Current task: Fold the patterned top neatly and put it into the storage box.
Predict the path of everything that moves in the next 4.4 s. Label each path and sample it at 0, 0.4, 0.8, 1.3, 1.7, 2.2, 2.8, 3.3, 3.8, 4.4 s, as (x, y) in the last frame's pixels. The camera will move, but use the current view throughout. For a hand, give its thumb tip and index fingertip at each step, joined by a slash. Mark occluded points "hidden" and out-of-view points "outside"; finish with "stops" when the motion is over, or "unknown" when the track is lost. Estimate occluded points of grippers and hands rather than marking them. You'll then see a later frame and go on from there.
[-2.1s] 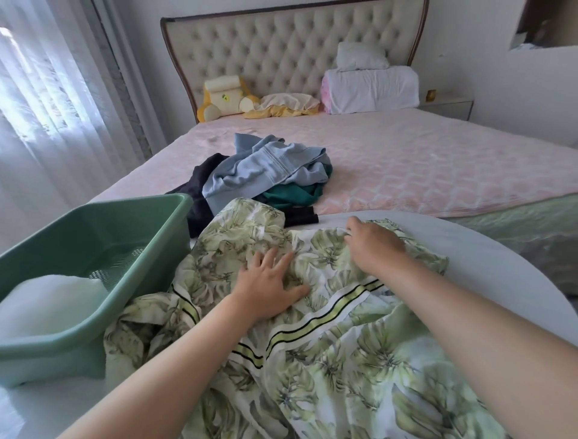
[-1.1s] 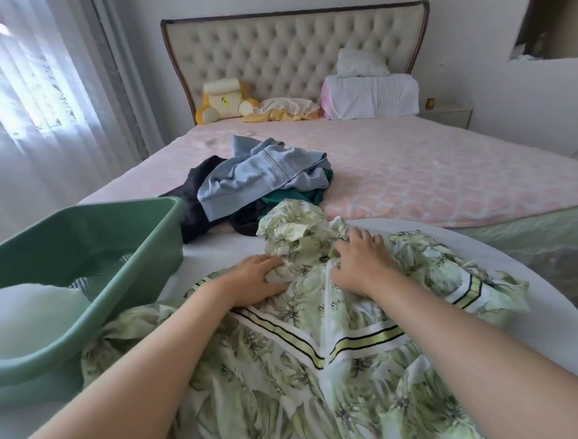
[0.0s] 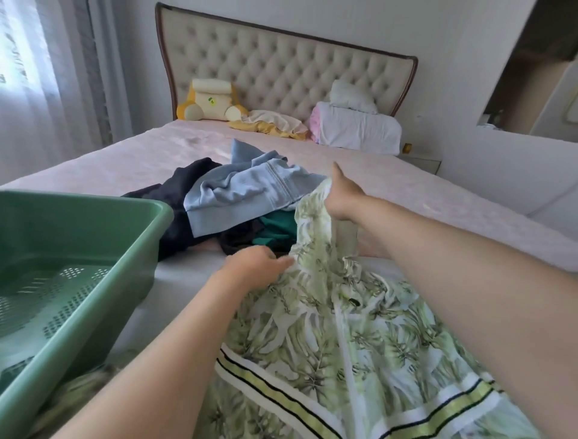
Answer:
green leaf-patterned hooded top: (348, 376) (318, 379) (322, 386) (306, 404) (328, 394) (337, 385) outside outside outside outside
left hand: (293, 257)/(275, 271) (247, 260)/(240, 254) (237, 287)/(236, 279) (246, 268)/(251, 243) (302, 295)/(278, 271) (308, 302)/(292, 262) outside/(261, 436) outside/(288, 377) outside/(356, 397) (363, 344)/(358, 320)
right hand: (336, 201)/(335, 158) (311, 244)/(302, 233) (302, 280)/(310, 257) (284, 298)/(301, 271) (342, 295)/(354, 271) (334, 301)/(333, 275) outside/(271, 420) (333, 392)/(314, 377) (424, 431)/(410, 376) (409, 355)/(400, 329)

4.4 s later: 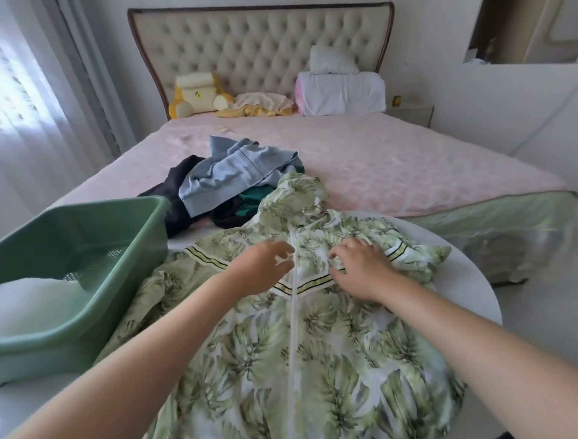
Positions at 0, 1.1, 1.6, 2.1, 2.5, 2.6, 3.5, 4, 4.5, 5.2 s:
green leaf-patterned hooded top: (296, 321) (293, 289) (293, 301) (294, 315) (289, 315) (290, 316) (291, 328) (296, 315) (298, 308) (292, 300)
left hand: (293, 262)/(294, 250) (280, 182)/(286, 181) (245, 239)/(265, 235) (273, 274)/(271, 240) (253, 234)/(260, 226) (265, 263)/(273, 240) (264, 298)/(256, 303) (261, 227)/(254, 218) (241, 213)/(255, 207) (237, 244)/(267, 233)
right hand: (328, 266)/(329, 253) (312, 178)/(311, 183) (272, 240)/(269, 227) (294, 256)/(285, 229) (271, 236)/(283, 223) (276, 273)/(281, 237) (308, 292)/(320, 293) (292, 235)/(294, 236) (324, 211)/(313, 211) (242, 279)/(264, 254)

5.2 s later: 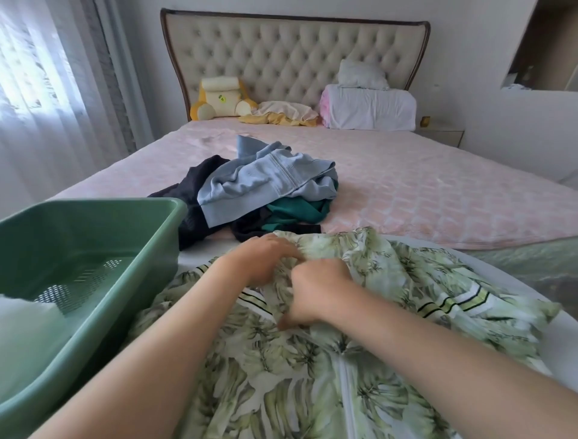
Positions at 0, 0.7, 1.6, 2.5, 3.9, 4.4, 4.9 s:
green leaf-patterned hooded top: (336, 353) (341, 357) (342, 362) (342, 371) (340, 360) (337, 360) (341, 366)
left hand: (264, 267)/(302, 256) (273, 247)/(286, 247) (369, 336)/(351, 323) (380, 315)/(379, 330) (322, 289)/(302, 247) (318, 265)/(319, 250) (344, 317)/(325, 271)
right hand: (274, 320)/(302, 285) (288, 324)/(270, 308) (410, 298)/(351, 269) (396, 314)/(367, 286) (331, 289)/(345, 242) (329, 279)/(342, 248) (328, 289)/(326, 272)

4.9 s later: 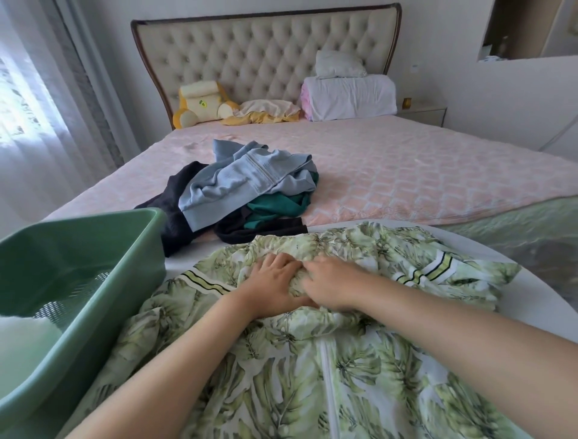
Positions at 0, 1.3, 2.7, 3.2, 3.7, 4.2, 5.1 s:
green leaf-patterned hooded top: (323, 346) (287, 379) (329, 365) (327, 363) (325, 343) (323, 345) (310, 341)
left hand: (319, 300)/(304, 261) (121, 286)/(131, 260) (238, 304)/(275, 292) (241, 264)/(262, 255) (228, 233)/(233, 238) (274, 279)/(260, 261) (324, 294)/(305, 263)
right hand: (305, 276)/(305, 261) (152, 313)/(127, 319) (365, 273)/(330, 235) (332, 272)/(359, 286) (352, 235)/(368, 240) (341, 280)/(345, 250) (335, 288)/(335, 257)

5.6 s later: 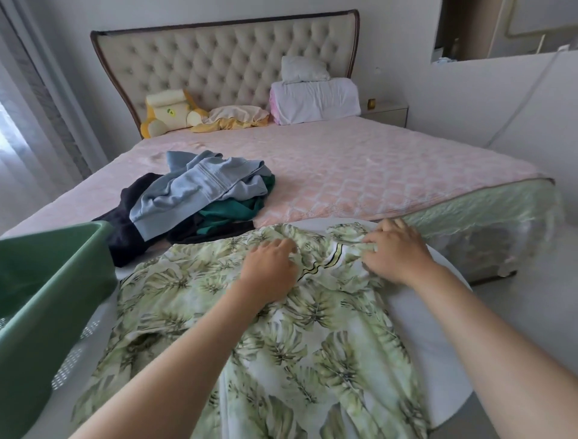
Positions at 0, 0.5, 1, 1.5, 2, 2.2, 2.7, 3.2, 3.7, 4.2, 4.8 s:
green leaf-patterned hooded top: (253, 335) (267, 336) (256, 341) (240, 355) (231, 359) (229, 360) (239, 355) (236, 353) (235, 351) (235, 351) (244, 347)
left hand: (291, 258)/(297, 246) (314, 233)/(329, 236) (280, 237)/(286, 226) (180, 274)/(180, 256) (194, 317)/(222, 280) (145, 286)/(163, 274) (143, 315)/(147, 311) (144, 276)/(145, 282) (144, 287)/(163, 285) (196, 334)/(195, 290) (193, 314)/(181, 281)
right hand: (365, 253)/(361, 237) (345, 243)/(360, 246) (309, 240)/(323, 240) (266, 250)/(255, 248) (276, 305)/(225, 273) (286, 298)/(234, 270) (284, 253)/(262, 251) (275, 244)/(274, 250) (293, 222)/(295, 228) (236, 302)/(238, 265) (256, 284)/(273, 255)

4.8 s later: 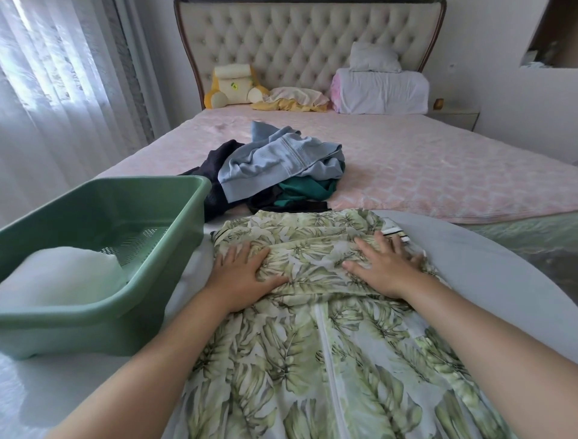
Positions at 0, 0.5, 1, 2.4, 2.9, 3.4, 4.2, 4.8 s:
green leaf-patterned hooded top: (323, 319) (324, 307) (320, 300) (359, 299) (355, 299) (352, 305) (311, 298) (316, 309)
left hand: (285, 276)/(268, 245) (283, 253)/(272, 232) (238, 239)/(219, 235) (336, 239)/(327, 211) (325, 233)/(311, 208) (311, 242)/(300, 222) (279, 229)/(270, 217) (261, 311)/(249, 296)
right hand: (343, 261)/(355, 237) (339, 250)/(347, 223) (274, 263)/(281, 238) (369, 249)/(358, 253) (341, 246)/(347, 224) (345, 252)/(347, 227) (302, 249)/(305, 228) (275, 353)/(273, 306)

